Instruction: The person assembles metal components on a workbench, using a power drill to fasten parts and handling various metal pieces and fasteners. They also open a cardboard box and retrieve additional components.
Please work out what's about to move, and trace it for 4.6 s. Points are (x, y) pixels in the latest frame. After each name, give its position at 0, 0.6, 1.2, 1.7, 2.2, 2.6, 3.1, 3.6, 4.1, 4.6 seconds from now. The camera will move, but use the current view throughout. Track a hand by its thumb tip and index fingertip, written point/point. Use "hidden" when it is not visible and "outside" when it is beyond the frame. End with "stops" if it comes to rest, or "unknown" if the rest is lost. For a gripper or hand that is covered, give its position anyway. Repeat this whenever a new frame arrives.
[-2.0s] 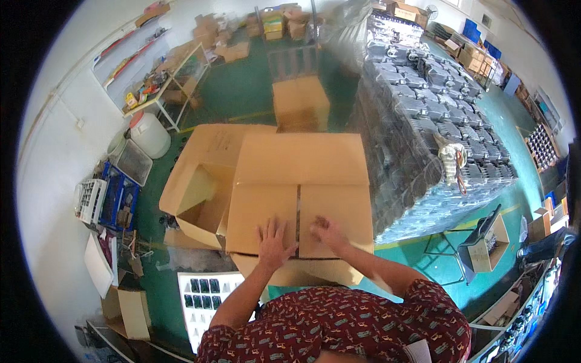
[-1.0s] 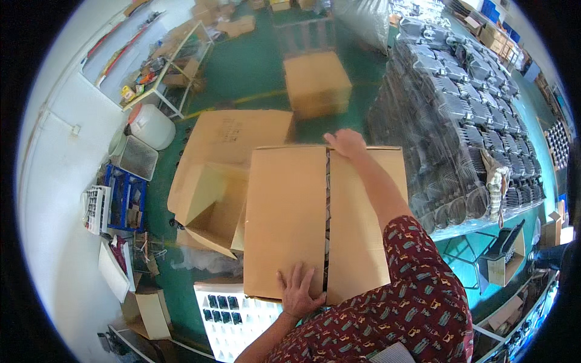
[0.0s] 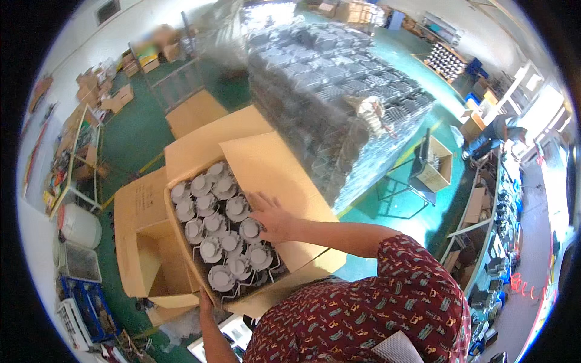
large cardboard box of metal parts: (238, 222) (250, 220) stops
grey flanged metal cylinder with wire handle: (259, 256) (259, 256) (259, 256) (259, 256) (259, 256) (259, 256) (259, 256) (252, 248) (257, 228) (212, 279)
grey flanged metal cylinder with wire handle: hidden (283, 245) (283, 245) (283, 245) (283, 245) (281, 245) (281, 246) (265, 259) (276, 249) (243, 290)
grey flanged metal cylinder with wire handle: hidden (306, 230) (306, 230) (306, 230) (306, 230) (303, 233) (302, 231) (298, 223) (314, 216) (305, 236)
grey flanged metal cylinder with wire handle: hidden hidden hidden hidden hidden hidden hidden (305, 215) (292, 227) (283, 241)
grey flanged metal cylinder with wire handle: hidden (293, 208) (293, 208) (293, 208) (293, 208) (296, 210) (298, 209) (305, 187) (308, 186) (286, 215)
left hand: (198, 289)/(201, 290) (196, 288)/(207, 290) (205, 286)/(210, 289) (276, 273)/(262, 256) (278, 264)/(269, 247) (279, 251)/(273, 246) (277, 245)/(274, 243) (266, 245)/(266, 248) (240, 245)/(243, 254) (207, 305)/(215, 314)
right hand: (265, 232)/(252, 214) (368, 160)/(363, 144) (326, 206)/(321, 211) (319, 232)/(311, 210) (322, 233)/(308, 218) (317, 233)/(311, 220) (316, 231)/(313, 220) (322, 214)/(327, 203) (328, 211)/(330, 200) (311, 223)/(312, 215)

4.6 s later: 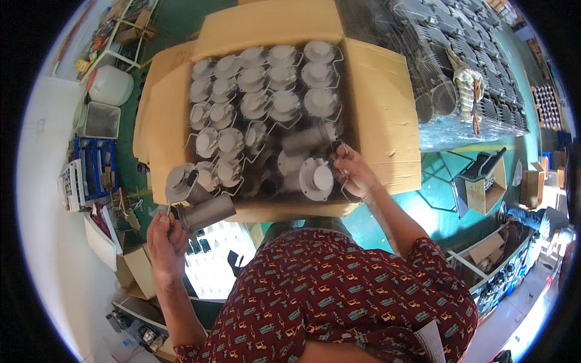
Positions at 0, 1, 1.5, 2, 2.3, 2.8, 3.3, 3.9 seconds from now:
grey flanged metal cylinder with wire handle: (184, 184) (216, 320) (317, 353) (362, 358) (355, 360) (352, 353) stops
grey flanged metal cylinder with wire handle: (207, 213) (237, 312) (321, 334) (356, 345) (348, 350) (348, 339) (383, 327) (431, 324)
grey flanged metal cylinder with wire handle: (316, 178) (208, 256) (276, 316) (316, 351) (314, 355) (297, 354) (309, 352) (345, 357)
grey flanged metal cylinder with wire handle: (292, 165) (207, 224) hidden hidden hidden hidden hidden hidden
grey flanged metal cylinder with wire handle: (309, 139) (188, 209) (248, 302) (294, 346) (296, 350) (282, 351) (295, 352) (327, 355)
left hand: (165, 216)/(170, 227) (232, 326)/(238, 323) (320, 347)/(320, 342) (362, 352)/(360, 349) (358, 355)/(356, 353) (358, 346)/(359, 345) (394, 332)/(397, 331) (433, 327)/(432, 328)
right hand: (334, 161)/(341, 154) (213, 214)/(205, 202) (256, 297)/(248, 298) (300, 340)/(294, 341) (300, 343)/(295, 345) (284, 344)/(280, 345) (295, 347)/(292, 348) (329, 352)/(326, 353)

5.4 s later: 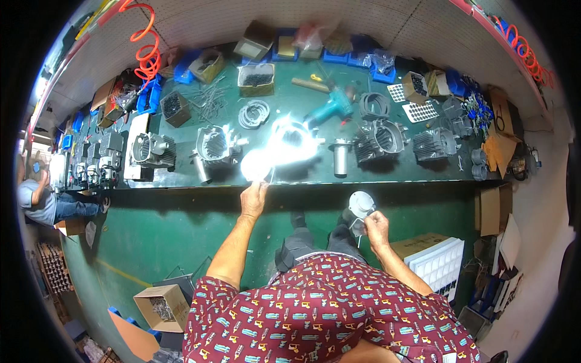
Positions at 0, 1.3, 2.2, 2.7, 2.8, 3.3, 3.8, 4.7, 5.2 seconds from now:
grey flanged metal cylinder with wire handle: (361, 204) (384, 201) (373, 176) (382, 169) (383, 169) (401, 168) stops
grey flanged metal cylinder with wire handle: (359, 225) (388, 213) (435, 208) (452, 199) (454, 197) (457, 184) (450, 177) (443, 177) (443, 177)
left hand: (266, 184)/(264, 184) (389, 207)/(380, 191) (384, 178)/(368, 170) (390, 171)/(379, 165) (391, 172)/(379, 167) (434, 188)/(432, 176) (448, 184)/(447, 172) (443, 185)/(442, 172) (443, 185)/(443, 172)
right hand: (365, 218)/(367, 222) (390, 219)/(393, 221) (433, 208)/(434, 200) (471, 191)/(461, 193) (475, 189)/(464, 190) (476, 172)/(469, 176) (464, 161)/(459, 163) (445, 173)/(441, 168) (446, 172)/(442, 165)

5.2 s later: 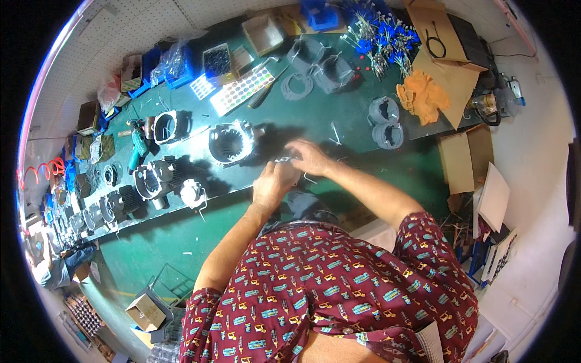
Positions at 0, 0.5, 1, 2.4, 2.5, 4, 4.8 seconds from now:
grey flanged metal cylinder with wire handle: (287, 171) (287, 173) (287, 174) (219, 156) (221, 154) (232, 142) (234, 143)
left hand: (289, 182)/(285, 164) (287, 185)/(286, 166) (285, 189)/(287, 167) (234, 164)/(214, 150) (234, 163)/(214, 149) (237, 153)/(225, 136) (237, 150)/(227, 135)
right hand: (294, 161)/(289, 151) (296, 161)/(300, 165) (291, 163)/(289, 154) (236, 113)/(222, 114) (236, 113)/(223, 114) (228, 125)/(217, 129) (225, 127)/(224, 126)

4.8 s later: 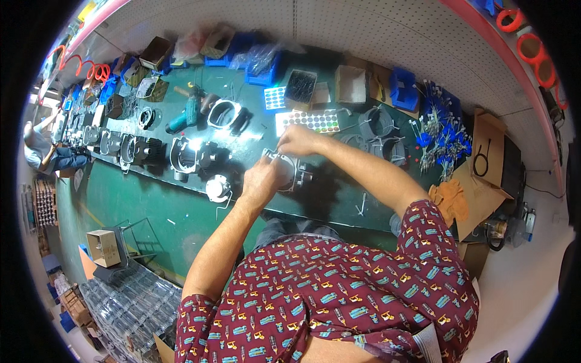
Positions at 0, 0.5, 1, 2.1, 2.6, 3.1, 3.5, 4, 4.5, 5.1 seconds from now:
grey flanged metal cylinder with wire handle: (218, 188) (218, 188) (218, 188) (225, 192) (220, 192) (190, 202) (169, 194) (156, 162) (182, 152) (187, 155)
left hand: (280, 177)/(279, 159) (282, 178)/(278, 160) (247, 188)/(245, 173) (229, 201)/(222, 187) (224, 202)/(219, 186) (200, 213)/(190, 192) (181, 208)/(172, 187) (166, 168)/(154, 154) (193, 163)/(183, 148) (198, 162)/(189, 148)
right hand: (280, 151)/(279, 148) (282, 154)/(282, 151) (280, 151)/(280, 144) (238, 182)/(242, 186) (232, 189)/(227, 176) (202, 193)/(195, 182) (184, 180)/(185, 170) (187, 122)/(191, 116) (194, 137)/(187, 130) (197, 137)/(190, 133)

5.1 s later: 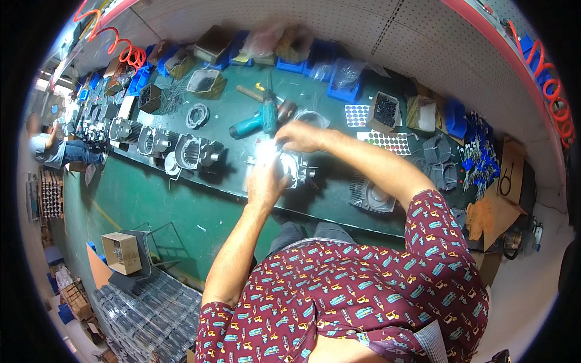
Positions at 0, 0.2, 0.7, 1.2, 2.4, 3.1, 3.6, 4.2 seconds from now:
grey flanged metal cylinder with wire handle: hidden hidden hidden hidden (249, 175) (239, 170) (241, 186) (236, 188)
left hand: (288, 177)/(277, 159) (288, 177)/(278, 159) (286, 178)/(278, 161) (285, 178)/(279, 163) (244, 177)/(237, 179) (241, 181)/(242, 183) (241, 196)/(236, 175) (237, 197)/(233, 179)
right hand: (286, 148)/(275, 143) (286, 149)/(275, 143) (287, 151)/(277, 144) (282, 148)/(284, 147) (293, 144)/(293, 141) (259, 185)/(257, 189) (258, 184)/(255, 191) (246, 184)/(250, 188)

